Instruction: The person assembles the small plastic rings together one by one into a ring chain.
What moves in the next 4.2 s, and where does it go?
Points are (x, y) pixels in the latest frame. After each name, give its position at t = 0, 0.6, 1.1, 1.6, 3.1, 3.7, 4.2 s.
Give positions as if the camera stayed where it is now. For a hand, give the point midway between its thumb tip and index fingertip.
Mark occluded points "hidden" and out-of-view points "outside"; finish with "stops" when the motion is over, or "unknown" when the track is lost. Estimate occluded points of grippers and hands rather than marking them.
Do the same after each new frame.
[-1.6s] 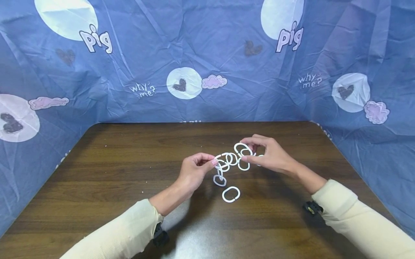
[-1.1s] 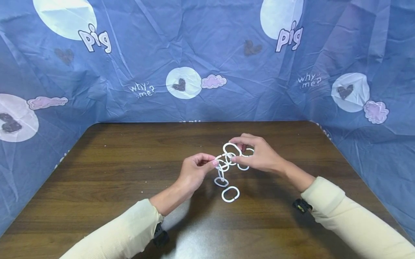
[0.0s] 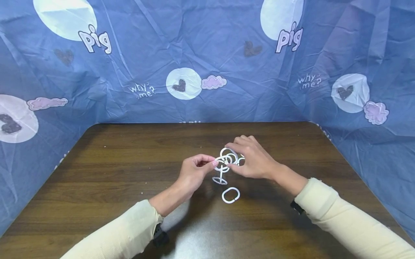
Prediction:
white plastic ring: (229, 156) (233, 162) (231, 162) (228, 162) (220, 157) stops
right hand: (223, 155) (228, 161) (229, 160) (227, 160) (235, 153) (236, 164) (229, 178)

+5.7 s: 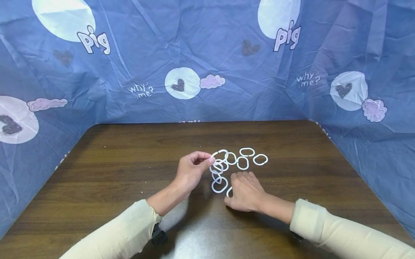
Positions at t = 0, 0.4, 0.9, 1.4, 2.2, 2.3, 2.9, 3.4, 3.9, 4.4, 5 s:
white plastic ring: (235, 193) (235, 192) (235, 190) (235, 191) (239, 181) (241, 175) (249, 152) (245, 146) (236, 145) (227, 149) (230, 151)
right hand: (228, 190) (226, 188) (228, 188) (230, 190) (233, 178) (234, 170) (244, 146) (242, 140) (233, 140) (224, 145) (225, 147)

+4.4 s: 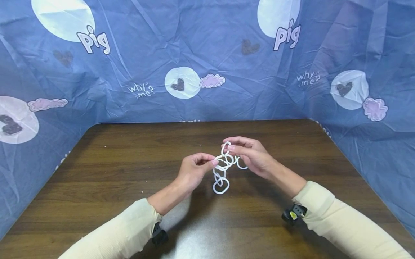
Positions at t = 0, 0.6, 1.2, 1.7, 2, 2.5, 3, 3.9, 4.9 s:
white plastic ring: (226, 149) (229, 151) (226, 152) (221, 155) (219, 157) (219, 153) stops
right hand: (224, 144) (225, 147) (221, 150) (216, 154) (214, 156) (223, 151) (244, 145) (253, 154) (251, 159)

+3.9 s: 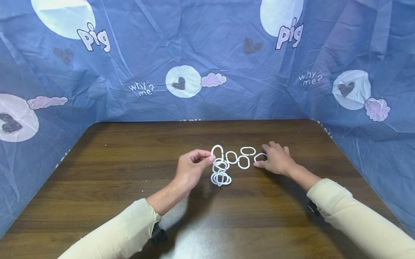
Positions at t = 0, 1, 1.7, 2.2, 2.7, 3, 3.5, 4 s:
white plastic ring: (261, 159) (259, 158) (254, 146) (251, 145) (243, 146) (237, 149) (234, 148) (233, 147)
right hand: (254, 154) (252, 159) (248, 143) (246, 140) (238, 142) (234, 145) (231, 145) (230, 144)

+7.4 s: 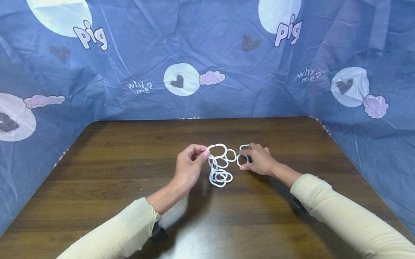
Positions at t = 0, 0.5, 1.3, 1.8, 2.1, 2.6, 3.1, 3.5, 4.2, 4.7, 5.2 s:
white plastic ring: (243, 160) (244, 160) (240, 151) (238, 143) (232, 144) (227, 148) (229, 151) (234, 143) (227, 146) (221, 150) (216, 151)
right hand: (236, 160) (236, 160) (233, 151) (231, 142) (224, 145) (220, 149) (223, 149) (227, 142) (220, 146) (218, 153) (238, 137)

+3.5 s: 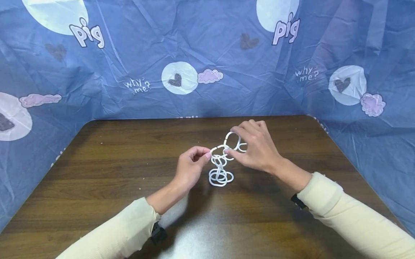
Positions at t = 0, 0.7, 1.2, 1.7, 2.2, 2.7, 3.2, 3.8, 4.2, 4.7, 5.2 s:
white plastic ring: (232, 142) (225, 145) (219, 149) (214, 150) (215, 150) (216, 150) (215, 150) (216, 151) (217, 151) (219, 152) (224, 154)
white plastic ring: (245, 147) (245, 147) (245, 147) (245, 147) (245, 147) (245, 147) (243, 147) (245, 144) (241, 137) (237, 136) (229, 138)
right hand: (225, 141) (219, 145) (217, 152) (236, 136) (245, 142) (241, 147) (238, 148) (240, 144) (236, 135) (233, 134) (226, 136)

